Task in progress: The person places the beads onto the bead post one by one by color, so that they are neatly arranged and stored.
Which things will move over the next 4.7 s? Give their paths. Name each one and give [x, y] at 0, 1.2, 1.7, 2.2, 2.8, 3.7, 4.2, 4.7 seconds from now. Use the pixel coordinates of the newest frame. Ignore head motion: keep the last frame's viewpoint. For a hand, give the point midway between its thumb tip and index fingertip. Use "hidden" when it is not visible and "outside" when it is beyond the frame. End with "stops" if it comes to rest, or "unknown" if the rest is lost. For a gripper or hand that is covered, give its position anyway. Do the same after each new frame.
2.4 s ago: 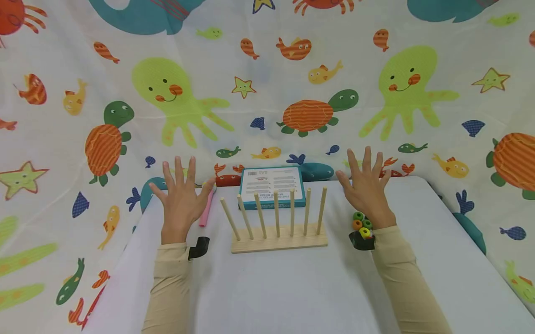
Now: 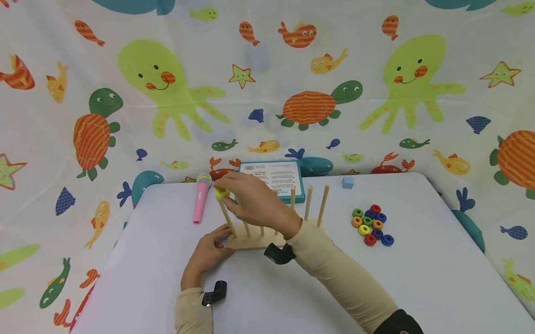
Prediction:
yellow bead: [222, 192] [236, 236] stops
yellow bead: [364, 230] [364, 230] [364, 229] [367, 206] [224, 191] [235, 231] stops
right hand: [212, 195] [379, 214] [361, 230] [359, 207] [218, 192] [250, 178] [398, 204] [383, 240]

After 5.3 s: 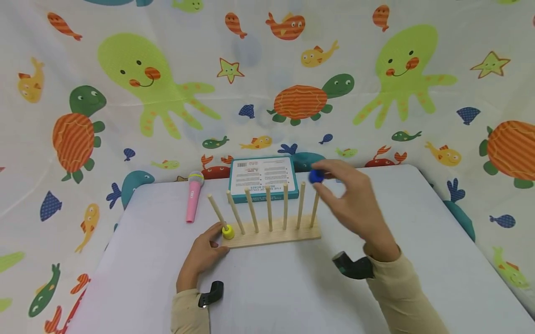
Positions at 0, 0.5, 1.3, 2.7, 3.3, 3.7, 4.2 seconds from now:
blue bead: [316, 176] [227, 188] [243, 232] stops
blue bead: [375, 210] [375, 210] hidden [377, 191] [228, 187] [231, 197] [242, 227]
right hand: [309, 179] [217, 191] [336, 166] [367, 189] [219, 189] [218, 193] [351, 161]

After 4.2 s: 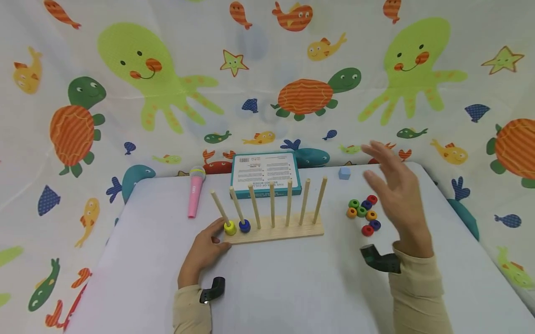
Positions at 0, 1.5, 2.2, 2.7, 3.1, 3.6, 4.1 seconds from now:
dark purple bead: [374, 225] [341, 182] [250, 186] [259, 227] stops
dark purple bead: [366, 204] [366, 204] [366, 204] [366, 204] [366, 204] [368, 204] [375, 189]
right hand: [358, 159] [333, 185] [241, 187] [332, 164] [369, 192] [365, 205] [367, 189]

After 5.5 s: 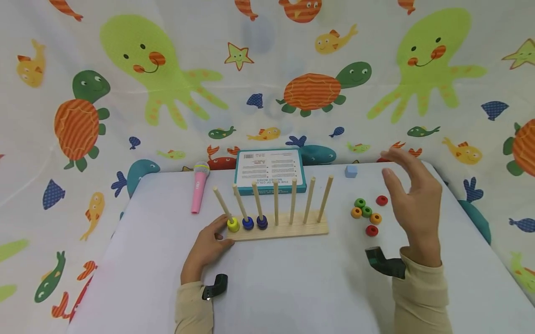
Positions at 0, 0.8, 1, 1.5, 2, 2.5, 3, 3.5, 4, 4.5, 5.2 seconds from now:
green bead: [367, 212] [366, 211] [374, 204] [297, 178] [275, 180] [276, 224] stops
green bead: [359, 203] [359, 203] [359, 203] [359, 203] [359, 203] [359, 203] [359, 203] [360, 203] [362, 185] [278, 179] [276, 219]
right hand: [378, 161] [362, 212] [367, 204] [293, 179] [266, 183] [299, 169] [361, 191] [357, 206] [354, 186] [270, 182] [326, 168]

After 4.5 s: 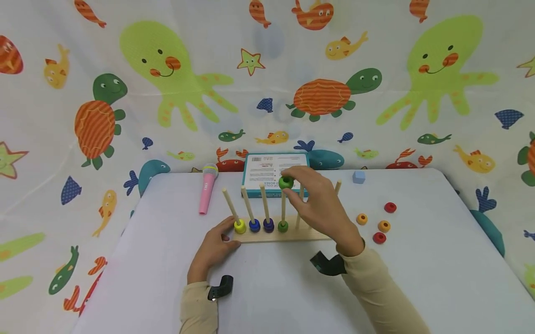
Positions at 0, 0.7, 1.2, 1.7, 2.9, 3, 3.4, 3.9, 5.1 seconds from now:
green bead: [286, 182] [283, 222] stops
orange bead: [384, 225] [384, 225] [384, 225] [384, 225] [302, 200] [298, 226] stops
orange bead: [362, 219] [362, 219] [362, 219] [362, 219] [362, 219] [362, 219] [362, 219] [362, 217] [300, 213]
right hand: [279, 184] [335, 172] [383, 219] [379, 227] [304, 179] [327, 169] [381, 189] [356, 217] [299, 182]

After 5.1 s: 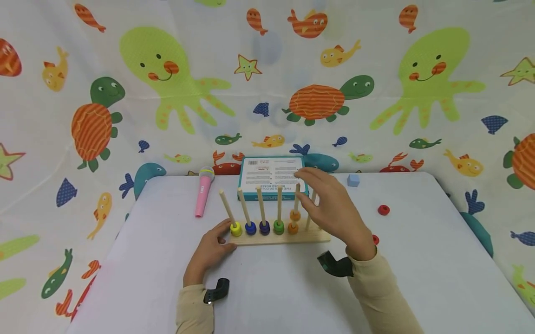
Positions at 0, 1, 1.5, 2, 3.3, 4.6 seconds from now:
red bead: [375, 239] [372, 237] [348, 189] [317, 183] [307, 227] [307, 227]
red bead: [384, 210] [384, 210] [384, 210] [384, 210] [384, 208] [316, 184]
right hand: [295, 184] [366, 240] [341, 190] [309, 183] [380, 207] [309, 184]

